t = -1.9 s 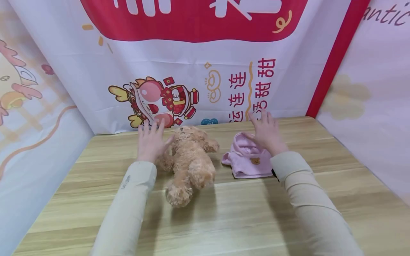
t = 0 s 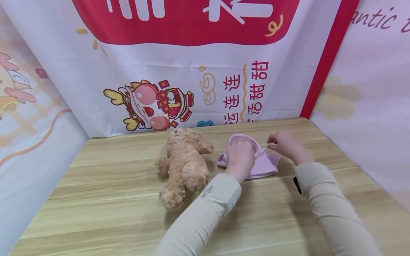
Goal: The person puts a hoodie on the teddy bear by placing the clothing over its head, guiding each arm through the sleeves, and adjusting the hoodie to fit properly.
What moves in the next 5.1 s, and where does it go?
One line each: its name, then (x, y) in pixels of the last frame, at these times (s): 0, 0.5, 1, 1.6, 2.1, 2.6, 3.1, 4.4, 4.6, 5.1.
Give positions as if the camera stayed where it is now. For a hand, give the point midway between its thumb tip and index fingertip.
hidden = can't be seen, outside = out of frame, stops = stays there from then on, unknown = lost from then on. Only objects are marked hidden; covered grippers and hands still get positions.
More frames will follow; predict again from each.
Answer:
small pink hoodie: (255, 159) (249, 158) (248, 158) (246, 159) (246, 158) (250, 154) (255, 136) (202, 116) (189, 120) (174, 136)
left hand: (246, 150) (231, 157) (230, 161) (231, 160) (230, 160) (233, 157) (239, 139) (185, 106) (172, 111) (154, 132)
right hand: (265, 146) (259, 158) (258, 160) (259, 160) (259, 155) (262, 150) (269, 131) (219, 112) (208, 115) (191, 129)

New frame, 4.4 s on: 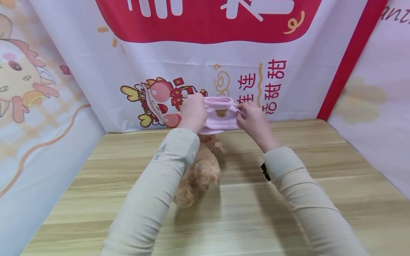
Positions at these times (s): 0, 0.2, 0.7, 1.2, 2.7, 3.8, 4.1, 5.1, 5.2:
tan plush teddy bear: (202, 161) (202, 161) (202, 161) (197, 162) (223, 160) (232, 164) (232, 164) (229, 161) (229, 161)
small pink hoodie: (220, 115) (208, 119) (191, 134) (193, 140) (219, 140) (228, 141) (229, 140) (229, 135) (229, 134)
left hand: (200, 105) (186, 109) (168, 129) (172, 143) (202, 143) (211, 142) (217, 146) (210, 136) (209, 134)
right hand: (234, 112) (223, 114) (205, 128) (205, 138) (231, 140) (240, 148) (239, 150) (240, 139) (242, 137)

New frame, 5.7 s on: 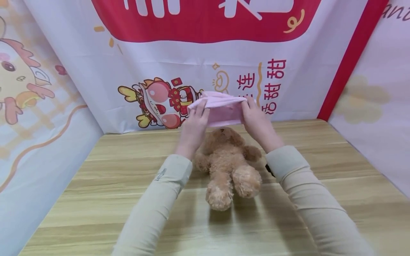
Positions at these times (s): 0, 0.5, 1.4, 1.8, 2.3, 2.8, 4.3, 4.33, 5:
tan plush teddy bear: (226, 162) (226, 162) (226, 162) (227, 162) (229, 165) (226, 167) (223, 175) stops
small pink hoodie: (221, 109) (221, 121) (221, 125) (222, 127) (221, 127) (218, 117) (220, 133) (220, 133) (223, 135)
left hand: (202, 114) (202, 122) (209, 132) (210, 133) (207, 130) (200, 124) (207, 141) (208, 141) (213, 139)
right hand: (238, 110) (234, 122) (233, 128) (233, 131) (234, 130) (231, 124) (236, 140) (236, 141) (237, 145)

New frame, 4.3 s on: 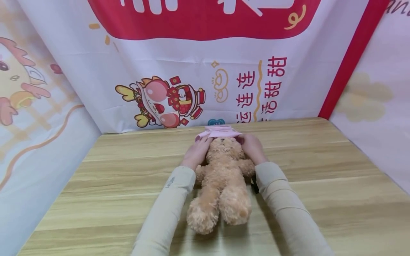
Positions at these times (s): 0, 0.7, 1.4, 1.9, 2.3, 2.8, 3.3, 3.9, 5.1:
left hand: (207, 141) (212, 139) (215, 145) (209, 144) (208, 148) (206, 151) (211, 143) (211, 151) (209, 150)
right hand: (236, 141) (237, 145) (232, 146) (229, 143) (230, 147) (234, 151) (227, 144) (233, 151) (235, 152)

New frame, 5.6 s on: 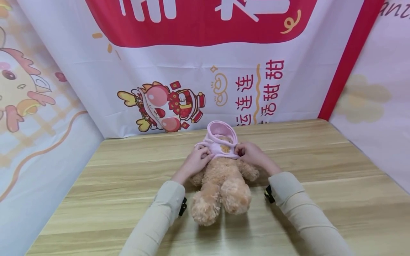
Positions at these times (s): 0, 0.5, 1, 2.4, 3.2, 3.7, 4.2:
tan plush teddy bear: (222, 174) (222, 174) (222, 174) (223, 171) (224, 172) (222, 171) (229, 167)
left hand: (209, 156) (209, 150) (209, 153) (205, 155) (216, 153) (215, 155) (221, 150)
right hand: (234, 158) (229, 134) (215, 142) (224, 139) (239, 166) (236, 159) (241, 144)

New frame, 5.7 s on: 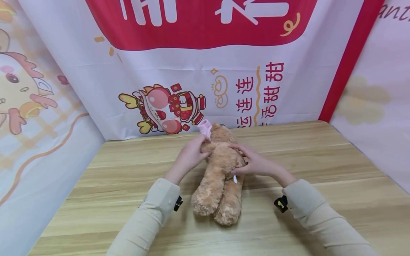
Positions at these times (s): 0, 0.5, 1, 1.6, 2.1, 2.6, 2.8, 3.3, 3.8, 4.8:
tan plush teddy bear: (224, 168) (222, 167) (219, 167) (222, 172) (223, 175) (224, 176) (224, 176) (222, 179) stops
small pink hoodie: (205, 129) (199, 134) (194, 135) (193, 140) (196, 141) (198, 142) (199, 140) (212, 138) (215, 141) (218, 148)
left hand: (208, 148) (206, 152) (201, 145) (216, 155) (218, 162) (221, 160) (217, 155) (214, 146) (211, 150) (212, 151)
right hand: (227, 158) (226, 157) (221, 159) (227, 145) (221, 135) (221, 138) (221, 142) (220, 147) (217, 147) (222, 151)

